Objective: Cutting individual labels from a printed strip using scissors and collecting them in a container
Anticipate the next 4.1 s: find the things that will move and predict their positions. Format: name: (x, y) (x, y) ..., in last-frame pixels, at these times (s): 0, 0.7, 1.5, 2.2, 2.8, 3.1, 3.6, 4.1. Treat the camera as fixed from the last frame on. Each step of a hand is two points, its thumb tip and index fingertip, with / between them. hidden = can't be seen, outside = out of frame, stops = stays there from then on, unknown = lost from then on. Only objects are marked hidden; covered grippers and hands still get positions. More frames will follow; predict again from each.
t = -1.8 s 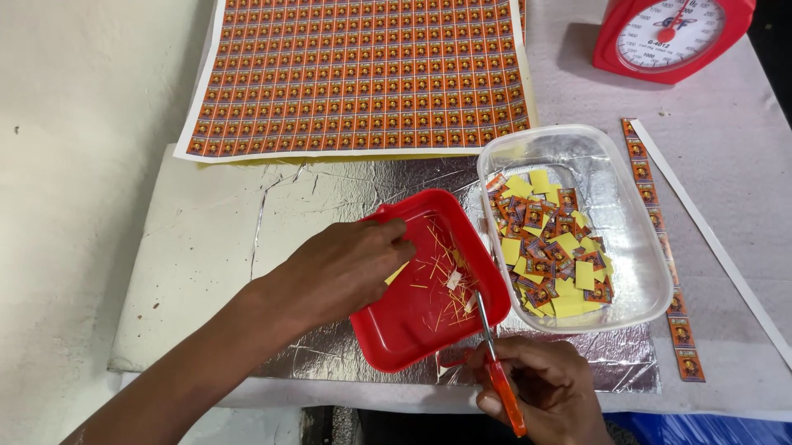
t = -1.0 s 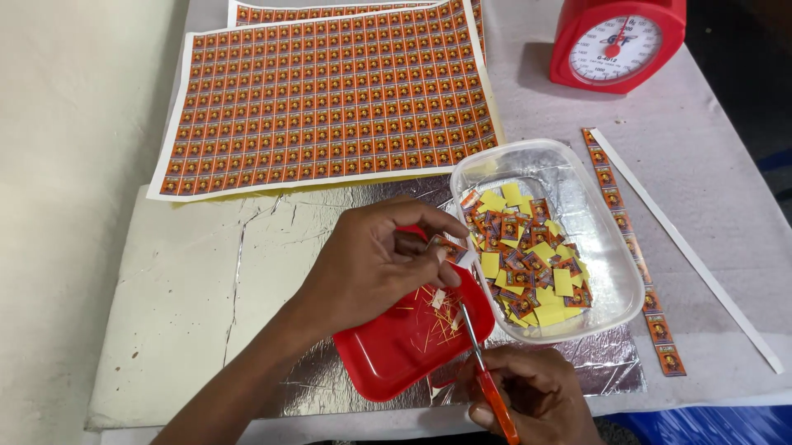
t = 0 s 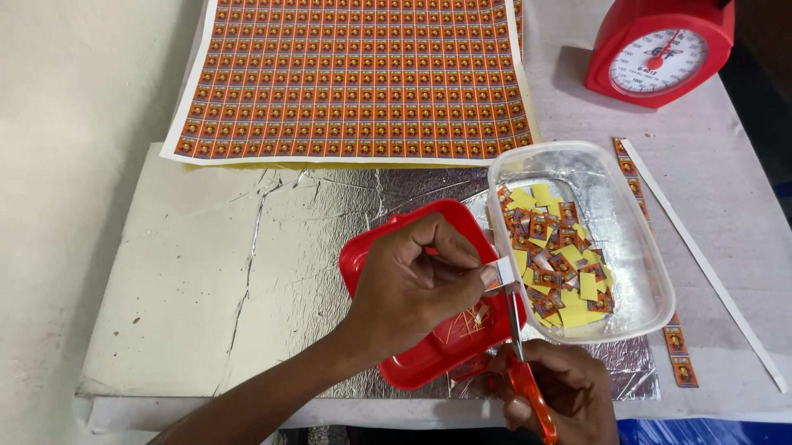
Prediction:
small single printed label: (495, 276) (498, 284) (499, 285) (503, 292) (503, 298) (505, 303) (508, 308) (497, 295)
left hand: (491, 279)/(464, 273) (494, 287)/(467, 281) (496, 289)/(468, 283) (497, 298)/(473, 289) (501, 302)/(474, 295) (505, 309)/(477, 300) (506, 315)/(477, 305) (499, 297)/(478, 288)
right hand: (507, 403)/(493, 364) (513, 402)/(497, 364) (510, 401)/(499, 377) stops

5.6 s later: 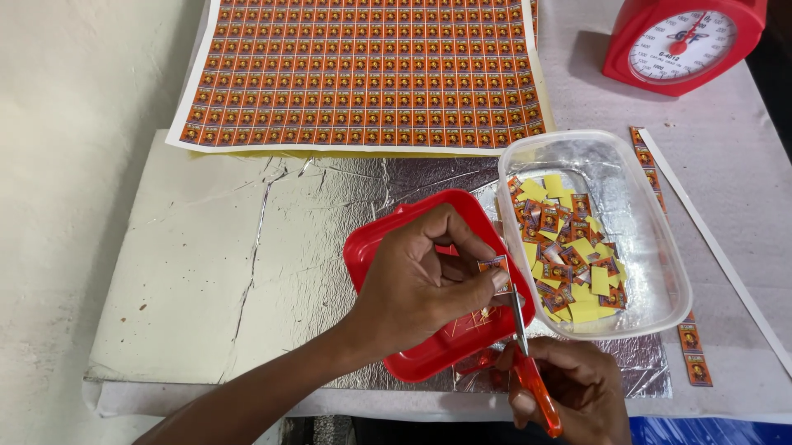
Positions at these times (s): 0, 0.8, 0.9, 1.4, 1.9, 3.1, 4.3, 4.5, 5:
small single printed label: (495, 273) (495, 274) (495, 274) (497, 275) (501, 283) (507, 294) (512, 300) (513, 302) (495, 275)
left hand: (503, 283)/(481, 264) (503, 283)/(481, 264) (503, 283)/(480, 267) (502, 283)/(482, 265) (508, 293)/(488, 273) (512, 296)/(492, 280) (514, 303)/(499, 288) (514, 304)/(503, 289) (493, 272)/(512, 237)

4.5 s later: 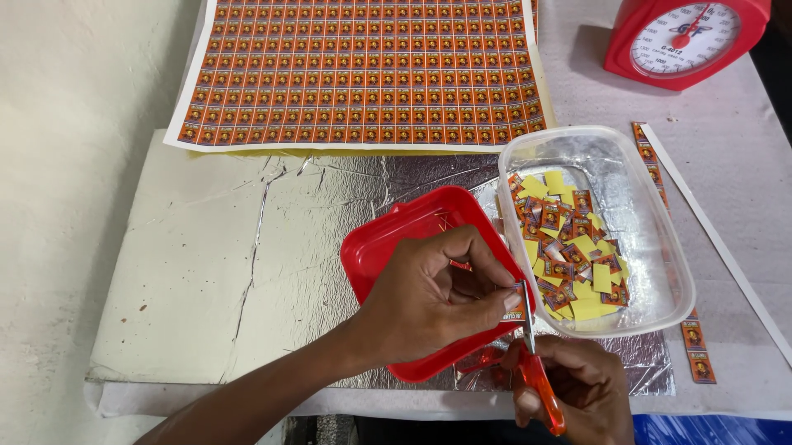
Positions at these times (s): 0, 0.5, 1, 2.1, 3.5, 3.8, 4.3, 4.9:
small single printed label: (514, 302) (495, 274) (502, 266) (505, 285) (509, 286) (509, 287) (511, 293) (515, 300)
left hand: (515, 303)/(503, 288) (493, 271)/(512, 235) (499, 274)/(495, 256) (507, 289)/(504, 270) (510, 290)/(502, 273) (509, 295)/(503, 273) (514, 299)/(507, 280) (518, 304)/(510, 290)

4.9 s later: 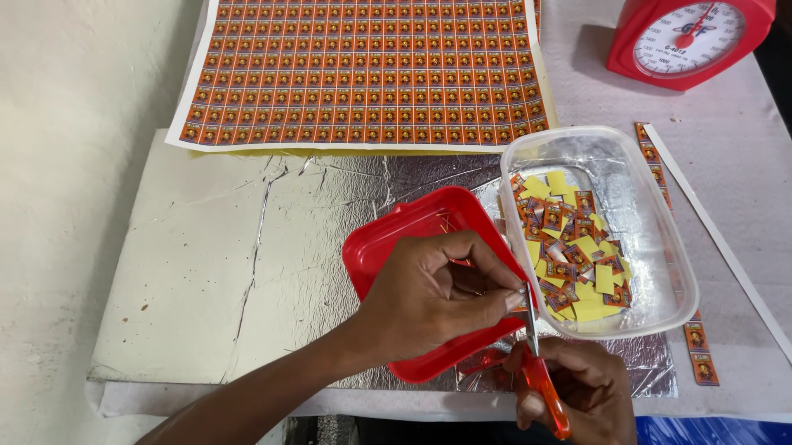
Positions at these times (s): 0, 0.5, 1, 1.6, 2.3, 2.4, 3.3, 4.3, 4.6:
small single printed label: (517, 300) (516, 300) (499, 260) (495, 257) (503, 272) (503, 272) (505, 273) (512, 285) (515, 290)
left hand: (520, 304)/(512, 290) (518, 304)/(511, 290) (501, 264)/(512, 252) (494, 262)/(478, 247) (506, 278)/(486, 260) (505, 277)/(489, 259) (507, 279)/(490, 261) (514, 291)/(491, 272) (515, 296)/(495, 275)

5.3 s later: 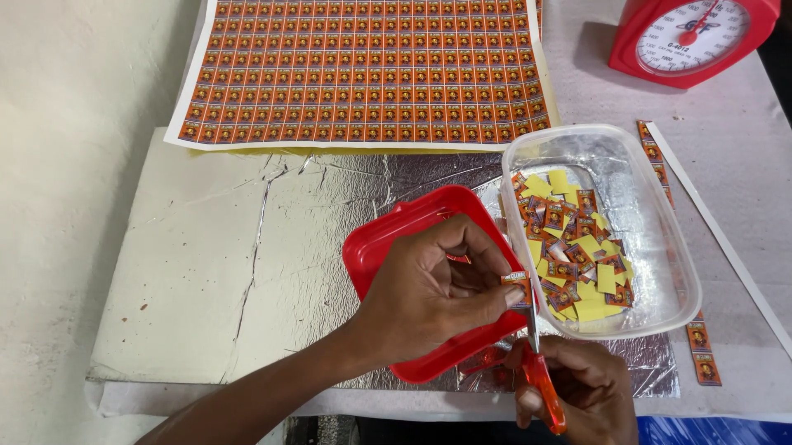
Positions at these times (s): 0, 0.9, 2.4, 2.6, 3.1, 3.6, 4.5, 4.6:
orange-handled scissors: (536, 355) (535, 354) (539, 393) (602, 390) (675, 410) (661, 395) (682, 392) (682, 386)
long strip of orange labels: (681, 247) (681, 247) (681, 247) (681, 247) (681, 247) (667, 242) (734, 80) (765, 4)
left hand: (518, 298)/(498, 277) (515, 300)/(500, 280) (605, 246)/(592, 247) (648, 212)/(626, 230) (671, 249)/(705, 257) (693, 238)/(709, 254) unknown
right hand: (517, 392)/(510, 365) (521, 395)/(516, 372) (522, 431)/(504, 392) (578, 432)/(559, 381) (601, 390)/(615, 376) (639, 385)/(611, 367) (672, 442)/(613, 367) (661, 437)/(614, 368)

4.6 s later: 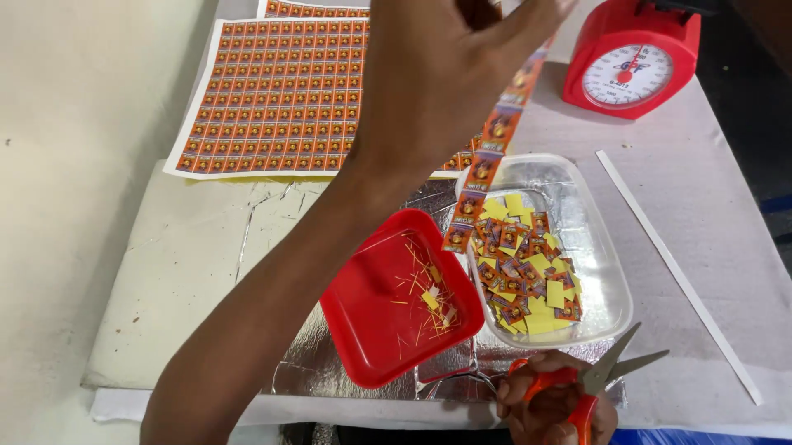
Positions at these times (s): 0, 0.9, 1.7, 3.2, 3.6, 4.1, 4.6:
orange-handled scissors: (589, 381) (521, 325) (479, 277) (481, 293) (491, 301) (501, 369) (529, 369)
long strip of orange labels: (527, 74) (282, 301) (317, 297) (308, 303) (310, 310) (305, 312) (364, 307)
left hand: outside/(515, 30) (239, 282)/(188, 254) (392, 309)/(436, 268) (415, 262)/(438, 252) (414, 269)/(439, 257) (412, 278)/(437, 260) (482, 290)/(520, 276)
right hand: (563, 424)/(540, 367) (477, 335)/(509, 299) (444, 308)/(462, 259) (450, 321)/(479, 276) (450, 332)/(475, 288) (478, 414)/(471, 373) (512, 408)/(497, 372)

